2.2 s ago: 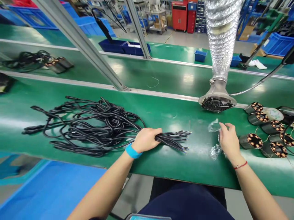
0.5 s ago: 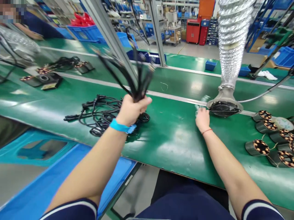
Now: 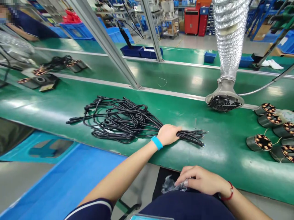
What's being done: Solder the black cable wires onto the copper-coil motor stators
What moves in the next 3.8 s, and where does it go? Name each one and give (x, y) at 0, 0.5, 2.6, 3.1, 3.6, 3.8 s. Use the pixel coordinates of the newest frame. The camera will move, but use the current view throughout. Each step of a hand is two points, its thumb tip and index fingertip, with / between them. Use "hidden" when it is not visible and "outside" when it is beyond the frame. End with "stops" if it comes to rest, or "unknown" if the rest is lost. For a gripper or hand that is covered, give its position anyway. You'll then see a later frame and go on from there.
bundle of black cables: (126, 121) (142, 123) stops
crumpled clear plastic wrap: (174, 183) (186, 180) (166, 73) stops
thin silver solder wire: hidden hidden (146, 92) (118, 86) (164, 86) (153, 90)
left hand: (180, 135)/(179, 134) (200, 157)/(203, 140) (163, 110)/(161, 115) (140, 121)/(143, 123) (181, 150)/(176, 153) (173, 144)/(171, 147)
right hand: (183, 184)/(173, 188) (199, 167)/(190, 167) unknown

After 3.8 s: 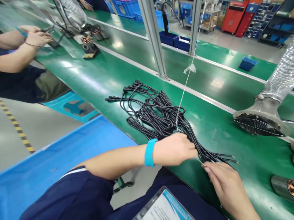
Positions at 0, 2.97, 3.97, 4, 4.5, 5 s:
thin silver solder wire: (185, 89) (216, 87) (213, 88) (214, 88) (217, 91) (215, 92)
grey soldering iron: hidden outside (254, 171) (254, 171) (253, 168) (255, 170)
copper-coil motor stator: (283, 187) (283, 187) (243, 159) stops
left hand: (190, 153)/(185, 155) (235, 151)/(226, 151) (231, 153)/(227, 152) (232, 152)/(227, 153) (232, 141)/(231, 143) (257, 149)/(245, 151)
right hand: (208, 168)/(201, 168) outside (234, 165)/(254, 157) (233, 165)/(254, 157) (235, 165)/(250, 156) (235, 165)/(251, 156)

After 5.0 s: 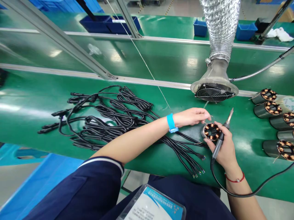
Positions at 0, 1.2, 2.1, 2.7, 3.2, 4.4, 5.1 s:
thin silver solder wire: (151, 73) (157, 78) (162, 75) (154, 78) (155, 82) (161, 89) (160, 87)
grey soldering iron: (221, 137) (244, 150) (224, 138) (237, 140) (241, 143) (233, 142) (238, 136)
copper-coil motor stator: (210, 132) (216, 128) stops
left hand: (214, 119)/(208, 124) (198, 137)/(196, 137) (204, 133)/(200, 146) (210, 123)/(207, 125) (205, 116)/(205, 118) stops
right hand: (205, 140)/(216, 125) (226, 139)/(236, 129) (205, 136)/(218, 121) (223, 128)/(232, 114) (234, 140)/(234, 132) (225, 140)/(224, 132) (231, 133)/(245, 122)

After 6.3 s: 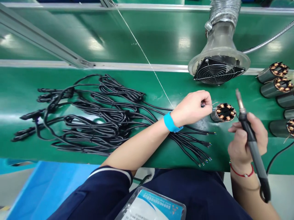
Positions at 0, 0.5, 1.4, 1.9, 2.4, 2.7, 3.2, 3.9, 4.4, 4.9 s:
thin silver solder wire: (150, 65) (151, 73) (152, 74) (152, 74) (149, 71) (147, 68) (159, 65) (152, 69) (157, 70) (161, 78)
grey soldering iron: (250, 137) (242, 147) (239, 146) (242, 146) (251, 125) (237, 121) (235, 121) (241, 134) (232, 118) (247, 157)
single coiled black cable: (123, 90) (127, 92) (128, 92) (128, 92) (125, 91) (123, 91) (121, 91) (123, 92) (126, 93) (134, 95)
left hand: (206, 108)/(207, 110) (205, 107)/(207, 109) (206, 107)/(207, 109) (206, 106)/(207, 108) (207, 106)/(208, 108) (209, 107)/(209, 109) (214, 109)/(213, 113) (209, 109)/(210, 114) (209, 110)/(209, 113) (209, 113)/(210, 118)
right hand: (236, 130)/(250, 115) (229, 139)/(230, 131) (227, 139)/(228, 131) (230, 138)/(233, 130) (231, 117)/(244, 98) (221, 116)/(234, 99) (218, 113)/(231, 98) (225, 129)/(240, 113) (217, 117)/(227, 100) (233, 150)/(240, 138)

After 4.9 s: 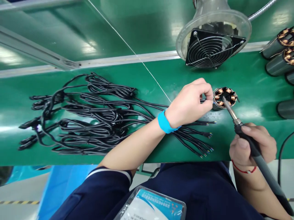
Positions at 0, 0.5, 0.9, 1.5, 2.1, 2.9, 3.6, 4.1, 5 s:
thin silver solder wire: (142, 63) (147, 66) (147, 67) (147, 67) (147, 67) (146, 64) (117, 50) (111, 47) (97, 31)
grey soldering iron: (252, 145) (247, 145) (247, 145) (247, 145) (245, 145) (253, 102) (236, 99) (243, 102) (237, 104)
copper-coil motor stator: (224, 98) (224, 98) (224, 98) (224, 98) (224, 98) (221, 99) (219, 99) (222, 106) (221, 106)
single coiled black cable: (113, 87) (116, 88) (117, 89) (116, 89) (116, 89) (117, 88) (105, 83) (107, 86) (97, 83)
left hand: (206, 100)/(207, 105) (205, 100)/(206, 104) (206, 100)/(206, 105) (206, 99)/(208, 104) (206, 99)/(208, 104) (206, 99)/(208, 104) (209, 92)/(204, 96) (218, 94)/(211, 100) (215, 94)/(210, 104)
right hand: (235, 138)/(242, 124) (232, 137)/(231, 129) (232, 137)/(234, 126) (232, 136)/(233, 128) (230, 137)/(233, 126) (225, 103)/(241, 79) (220, 99)/(225, 79) (225, 102)/(237, 84) (216, 107)/(229, 89)

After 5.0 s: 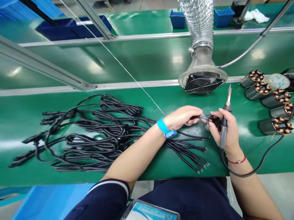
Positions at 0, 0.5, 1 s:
thin silver solder wire: (131, 76) (121, 70) (94, 56)
grey soldering iron: (225, 122) (230, 122) (231, 125)
copper-coil motor stator: (213, 123) (211, 119) (170, 91)
single coiled black cable: (122, 107) (120, 104) (112, 105)
left hand: (207, 114)/(205, 122) (198, 107)/(197, 114) (158, 82)/(157, 86)
right hand: (210, 125)/(218, 111) (216, 121)/(222, 108) (220, 120)/(223, 110)

